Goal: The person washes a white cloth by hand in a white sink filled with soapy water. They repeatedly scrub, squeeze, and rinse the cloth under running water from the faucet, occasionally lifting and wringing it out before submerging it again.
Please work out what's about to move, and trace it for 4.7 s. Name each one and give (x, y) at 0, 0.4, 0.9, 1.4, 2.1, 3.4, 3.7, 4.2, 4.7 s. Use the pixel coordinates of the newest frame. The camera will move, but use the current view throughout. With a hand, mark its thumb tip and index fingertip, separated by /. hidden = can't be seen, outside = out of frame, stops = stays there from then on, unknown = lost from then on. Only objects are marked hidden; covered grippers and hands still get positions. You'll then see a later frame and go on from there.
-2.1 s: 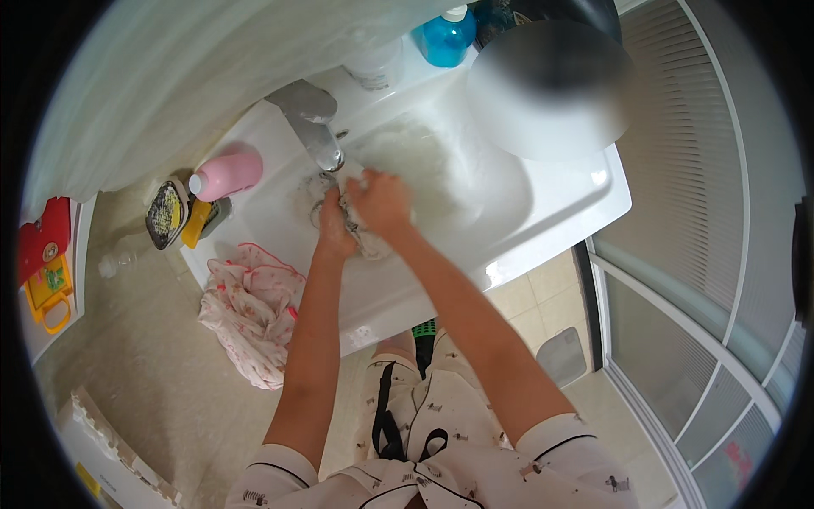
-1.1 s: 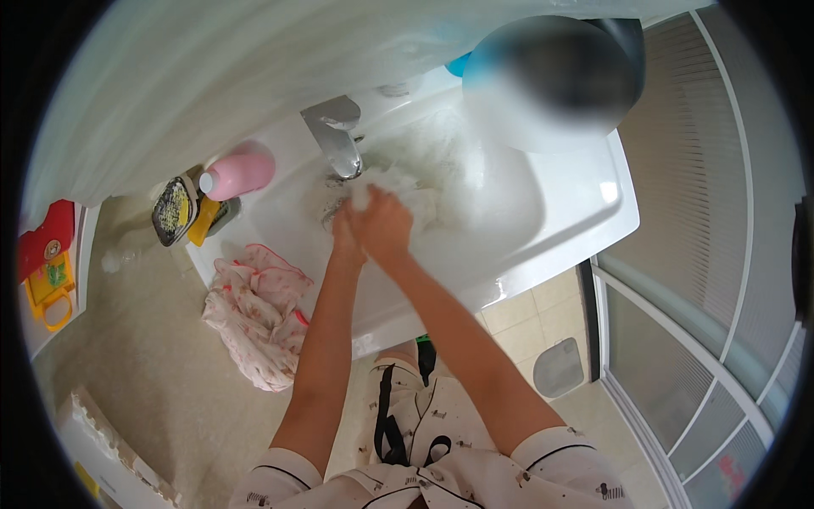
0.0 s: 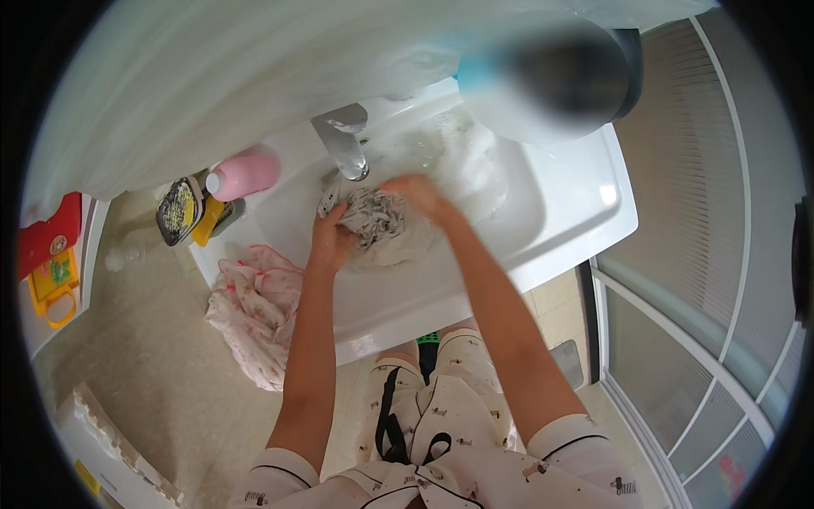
white garment with black print: (376, 219) (339, 213) (370, 221) (369, 224) (379, 254) (396, 266) (399, 265) (398, 262) (382, 270)
left hand: (338, 202)/(342, 196) (314, 193)/(333, 182) (333, 202)/(344, 200) (328, 195)/(347, 188) (348, 239)/(343, 230) (333, 308)/(326, 299) (327, 293)/(319, 288) (314, 284)/(311, 284) (218, 282)/(222, 277)
right hand: (383, 186)/(391, 187) (328, 234)/(339, 212) (369, 176)/(383, 181) (329, 236)/(339, 218) (390, 228)/(390, 218) (498, 271)/(498, 273) (484, 272)/(492, 271) (524, 244)/(528, 238) (582, 206)/(578, 186)

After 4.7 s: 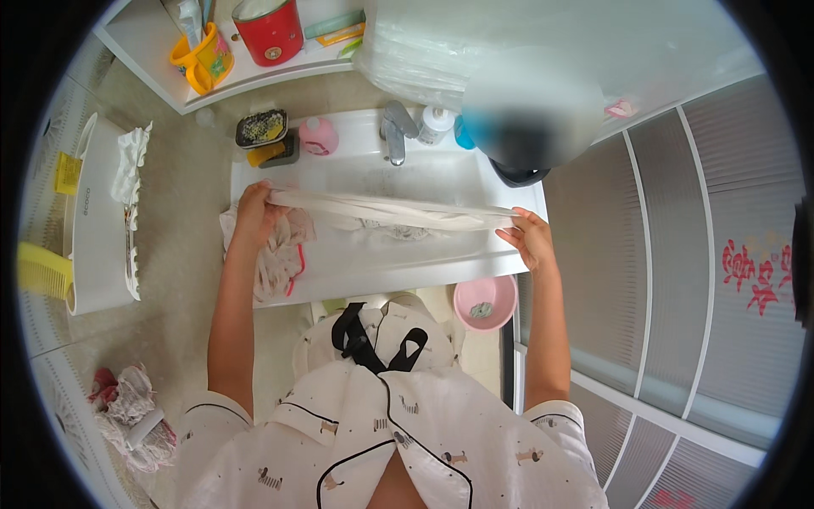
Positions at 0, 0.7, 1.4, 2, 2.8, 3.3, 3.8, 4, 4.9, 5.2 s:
white garment with black print: (392, 215) (393, 201) (395, 189) (392, 188) (389, 216) (412, 162) (384, 219) stops
left hand: (270, 182)/(275, 181) (246, 165)/(254, 159) (256, 171)/(258, 151) (255, 169)/(257, 161) (325, 240)/(319, 224) (277, 141)/(276, 138) (368, 185)/(361, 180) (377, 196)/(366, 183) (386, 184)/(391, 193) (389, 195)/(377, 188)
right hand: (514, 218)/(513, 209) (539, 203)/(529, 196) (535, 175)/(526, 167) (525, 181)/(520, 180) (453, 232)/(453, 223) (561, 143)/(546, 144) (433, 188)/(437, 180) (399, 200)/(415, 187) (399, 182)/(398, 191) (409, 188)/(417, 182)

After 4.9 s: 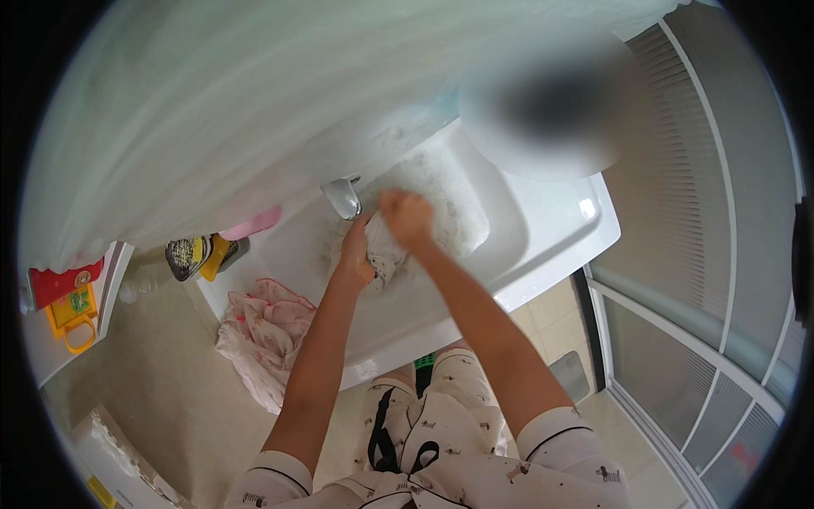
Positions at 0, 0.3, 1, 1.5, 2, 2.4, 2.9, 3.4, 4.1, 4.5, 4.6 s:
white garment with black print: (385, 249) (386, 246) (410, 219) (392, 239) (396, 230) (403, 218) (403, 230) (391, 236) (397, 226) (405, 219) (392, 232)
left hand: (368, 209)/(382, 212) (383, 209)/(366, 203) (362, 205)/(374, 205) (387, 204)/(367, 204) (367, 204)/(368, 203) (374, 210)/(389, 211) (368, 194)/(378, 193) (363, 203)/(376, 202) (370, 203)/(364, 190) (367, 200)/(375, 199) (366, 205)/(375, 203)
right hand: (384, 197)/(389, 206) (402, 192)/(409, 177) (358, 208)/(363, 222) (410, 186)/(419, 176) (422, 188)/(422, 179) (373, 228)/(385, 222) (417, 178)/(426, 181) (360, 234)/(371, 222) (416, 188)/(433, 175) (376, 240)/(381, 223) (359, 259)/(367, 248)

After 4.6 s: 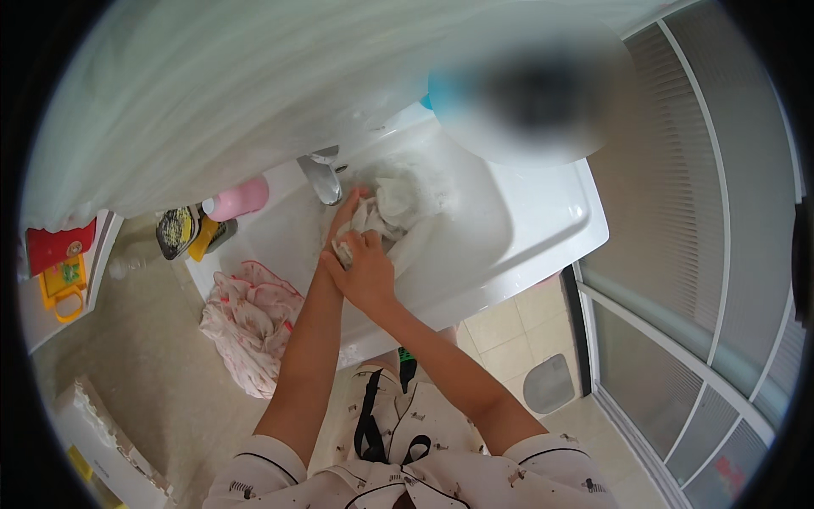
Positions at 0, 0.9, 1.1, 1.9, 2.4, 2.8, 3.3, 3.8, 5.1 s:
white garment with black print: (384, 219) (392, 232) (386, 231) (396, 214) (388, 234) (381, 211) (378, 213) (394, 238) (382, 226)
left hand: (361, 191)/(370, 189) (378, 194)/(352, 182) (374, 196)/(355, 181) (367, 202)/(381, 205) (379, 189)/(365, 177) (374, 183)/(390, 182) (371, 196)/(383, 202) (388, 194)/(377, 177) (361, 204)/(349, 188)
right hand: (348, 243)/(357, 232) (400, 191)/(419, 175) (407, 189)/(419, 174) (370, 212)/(376, 215) (405, 196)/(423, 175) (368, 230)/(381, 211) (366, 211)/(375, 209) (406, 186)/(426, 179) (405, 191)/(416, 176)

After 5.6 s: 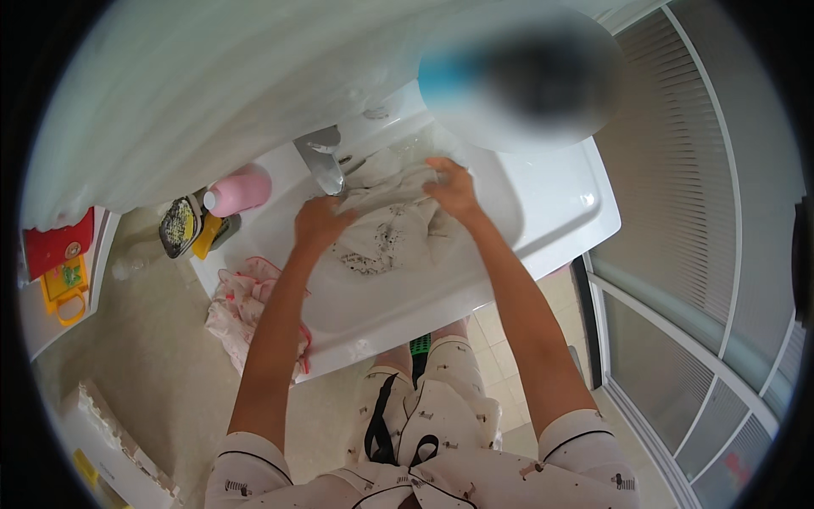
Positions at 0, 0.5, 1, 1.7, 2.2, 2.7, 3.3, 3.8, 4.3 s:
white garment with black print: (388, 223) (376, 236) (380, 229) (366, 249) (296, 250) (356, 207) (367, 229) (344, 243) (351, 224)
left hand: (355, 215)/(340, 208) (326, 213)/(349, 208) (343, 194)/(348, 195) (335, 223)/(341, 213) (257, 278)/(259, 250) (286, 239)/(317, 203) (318, 236)/(313, 224) (352, 241)/(375, 226) (361, 218)/(371, 209)
right hand: (425, 186)/(427, 160) (320, 249)/(329, 241) (409, 185)/(423, 167) (348, 223)/(355, 201) (233, 275)/(237, 249) (380, 250)/(384, 205) (419, 205)/(438, 168) (358, 266)/(368, 256) (391, 223)/(407, 187)

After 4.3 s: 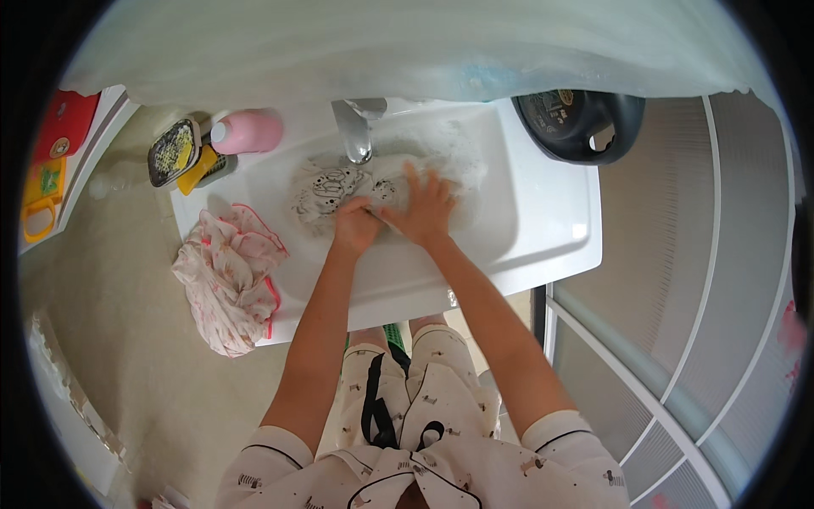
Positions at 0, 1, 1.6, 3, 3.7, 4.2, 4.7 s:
white garment with black print: (354, 193) (342, 184) (346, 195) (335, 201) (349, 206) (345, 196) (369, 196)
left hand: (366, 190)/(377, 185) (355, 172)/(367, 163) (346, 190)/(356, 188) (335, 187)/(367, 184) (324, 190)/(341, 187) (328, 167)/(343, 162) (369, 213)/(357, 197)
right hand: (395, 203)/(419, 174) (355, 198)/(366, 196) (406, 183)/(420, 169) (330, 236)/(344, 229) (338, 192)/(366, 169) (361, 166)/(376, 161) (404, 175)/(428, 157)

